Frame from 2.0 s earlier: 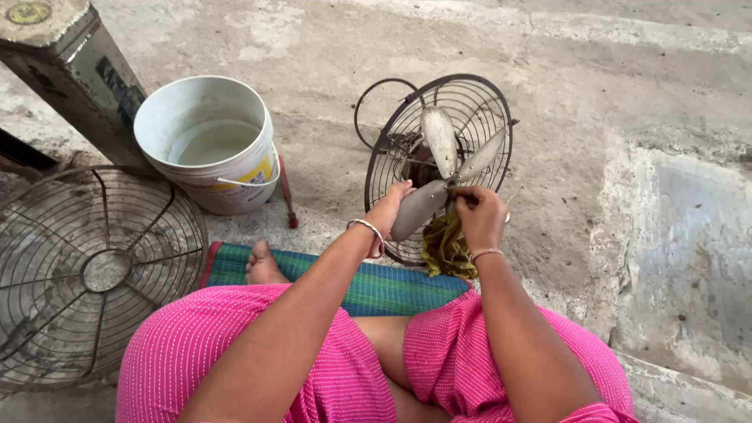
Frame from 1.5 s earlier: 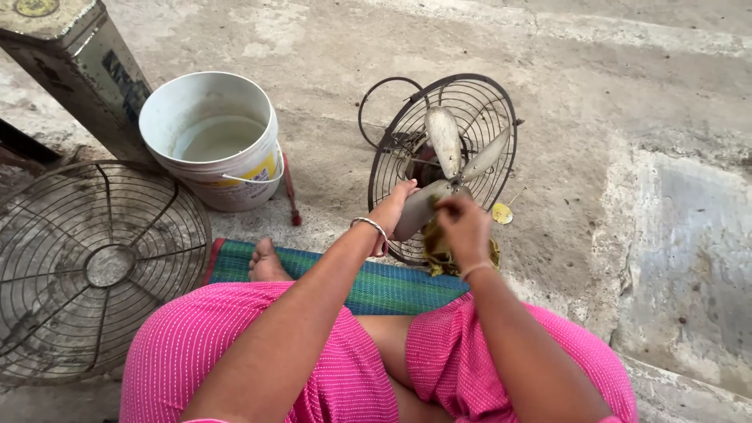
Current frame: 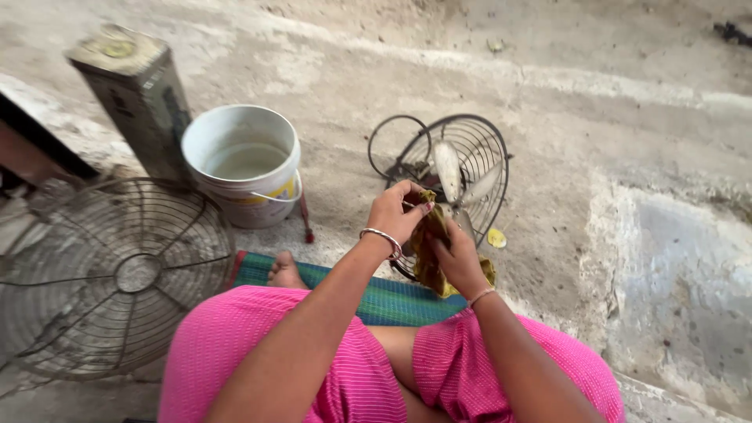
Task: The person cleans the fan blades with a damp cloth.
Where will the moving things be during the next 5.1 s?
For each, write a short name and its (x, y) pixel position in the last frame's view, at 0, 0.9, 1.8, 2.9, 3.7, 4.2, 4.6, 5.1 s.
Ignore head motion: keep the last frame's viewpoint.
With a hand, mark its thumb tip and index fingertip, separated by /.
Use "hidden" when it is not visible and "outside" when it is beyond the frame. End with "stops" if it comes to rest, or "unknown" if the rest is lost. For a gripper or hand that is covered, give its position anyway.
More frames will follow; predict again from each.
yellow cleaning cloth: (431, 249) (367, 245) (349, 218) (350, 227) (342, 214) (343, 213) (339, 202) (342, 208)
left hand: (430, 205)/(422, 196) (277, 185)/(267, 171) (306, 197)/(288, 185) (242, 244)/(234, 242) (283, 166)/(283, 173) (280, 144)/(286, 159) (275, 132)/(276, 139) (280, 142)/(277, 142)
right hand: (432, 239)/(433, 220) (293, 185)/(283, 169) (301, 186)/(302, 176) (305, 184)/(308, 184) (283, 147)/(283, 143) (277, 142)/(290, 140) (279, 132)/(288, 149) (283, 141)/(293, 144)

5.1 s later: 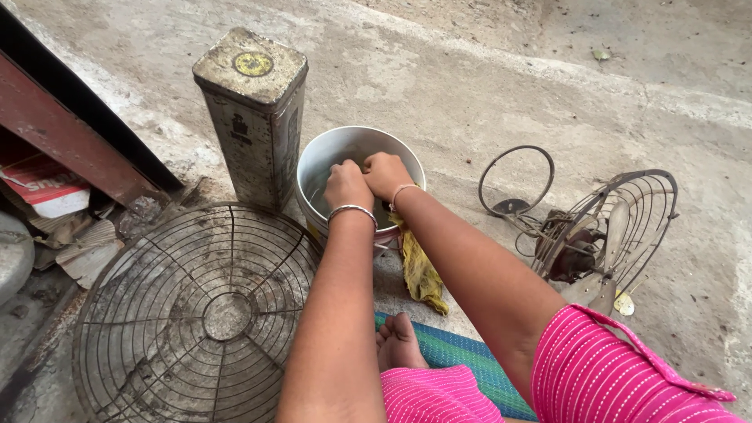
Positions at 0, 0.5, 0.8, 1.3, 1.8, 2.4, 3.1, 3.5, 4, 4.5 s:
yellow cleaning cloth: (412, 249) (412, 252) (413, 252) (463, 240) (542, 318) (556, 328) (547, 331) stops
four-bladed metal fan rotor: (607, 275) (607, 275) (607, 275) (607, 275) (607, 275) (607, 275) (652, 267) (652, 267) (654, 269) (658, 271)
left hand: (357, 173)/(352, 172) (359, 171)/(354, 177) (359, 150)/(355, 163) (490, 187)/(490, 155) (570, 252)/(563, 245) (546, 261)/(539, 253) (537, 253)/(533, 240) (537, 241)/(531, 236) (538, 240)/(531, 237) (541, 242)/(535, 240)
right hand: (358, 172)/(366, 174) (356, 171)/(366, 182) (356, 149)/(366, 161) (493, 169)/(494, 160) (585, 273)/(593, 254) (571, 267)/(570, 255) (582, 265)/(579, 247) (570, 262)/(573, 258) (571, 267)/(578, 251) (558, 275)/(569, 260)

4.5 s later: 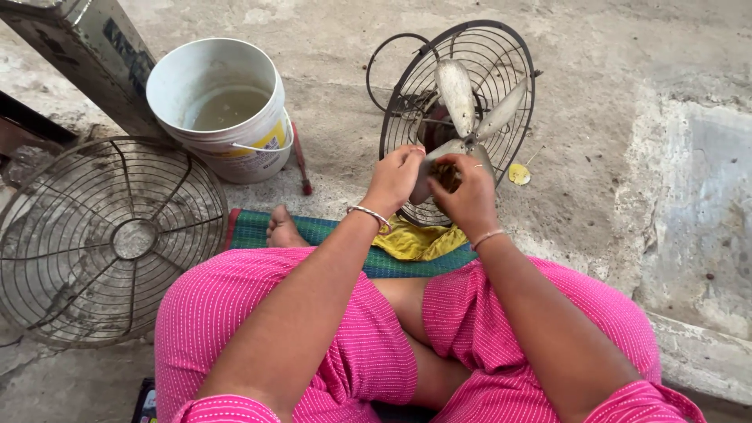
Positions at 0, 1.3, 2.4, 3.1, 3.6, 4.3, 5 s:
left hand: (419, 151)/(422, 152) (423, 153)/(424, 154) (414, 169)/(424, 152) (410, 176)/(423, 153) stops
right hand: (435, 178)/(440, 161) (464, 154)/(460, 142) (449, 172)/(445, 157) (443, 170)/(436, 157) (442, 166)/(439, 150) (430, 188)/(424, 175) (443, 182)/(442, 170)

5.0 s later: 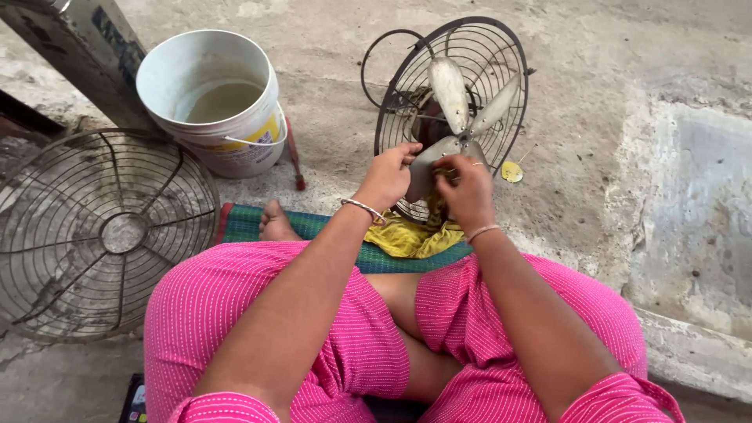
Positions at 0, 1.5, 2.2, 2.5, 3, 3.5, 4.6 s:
right hand: (436, 179)/(435, 166) (427, 203)/(422, 188) (442, 175)/(440, 159) (451, 163)/(451, 148) (437, 165)/(444, 150) (440, 176)/(440, 163) (442, 174)/(438, 161)

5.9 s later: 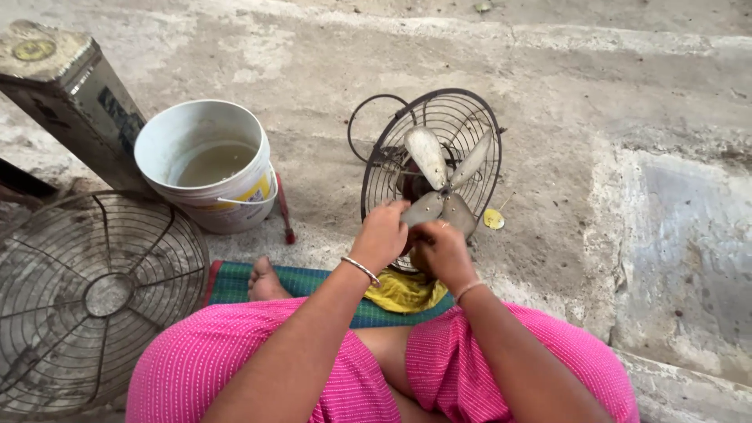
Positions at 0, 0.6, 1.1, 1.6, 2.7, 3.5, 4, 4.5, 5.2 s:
yellow cleaning cloth: (411, 286) (433, 270) (435, 270) (429, 273) (423, 277) (422, 279) (429, 272) (418, 282) (418, 279)
left hand: (400, 221)/(406, 204) (416, 232)/(413, 216) (404, 216)/(394, 176) (393, 206)/(389, 178) (390, 228)/(399, 211) (390, 222)/(400, 211) (390, 221)/(400, 205) (386, 226)/(396, 210) (394, 219)/(402, 208)
right hand: (423, 240)/(416, 229) (454, 206)/(455, 197) (463, 205)/(463, 195) (452, 208)/(453, 194) (429, 229)/(426, 220) (429, 210)/(425, 198) (444, 201)/(439, 190) (420, 216)/(414, 206) (423, 223)/(422, 213)

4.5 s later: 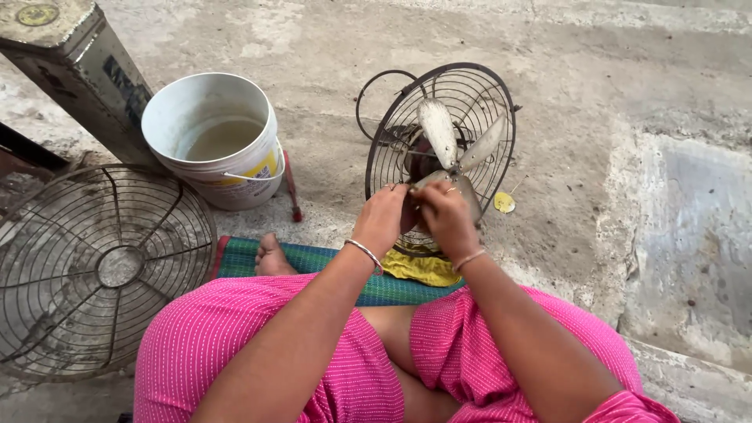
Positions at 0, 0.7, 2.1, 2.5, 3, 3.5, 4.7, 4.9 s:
right hand: (429, 198)/(423, 187) (432, 205)/(431, 195) (428, 206)/(422, 197) (427, 206)/(415, 198) (451, 190)/(444, 179) (431, 204)/(422, 197) (423, 208)/(414, 192) (436, 199)/(432, 185)

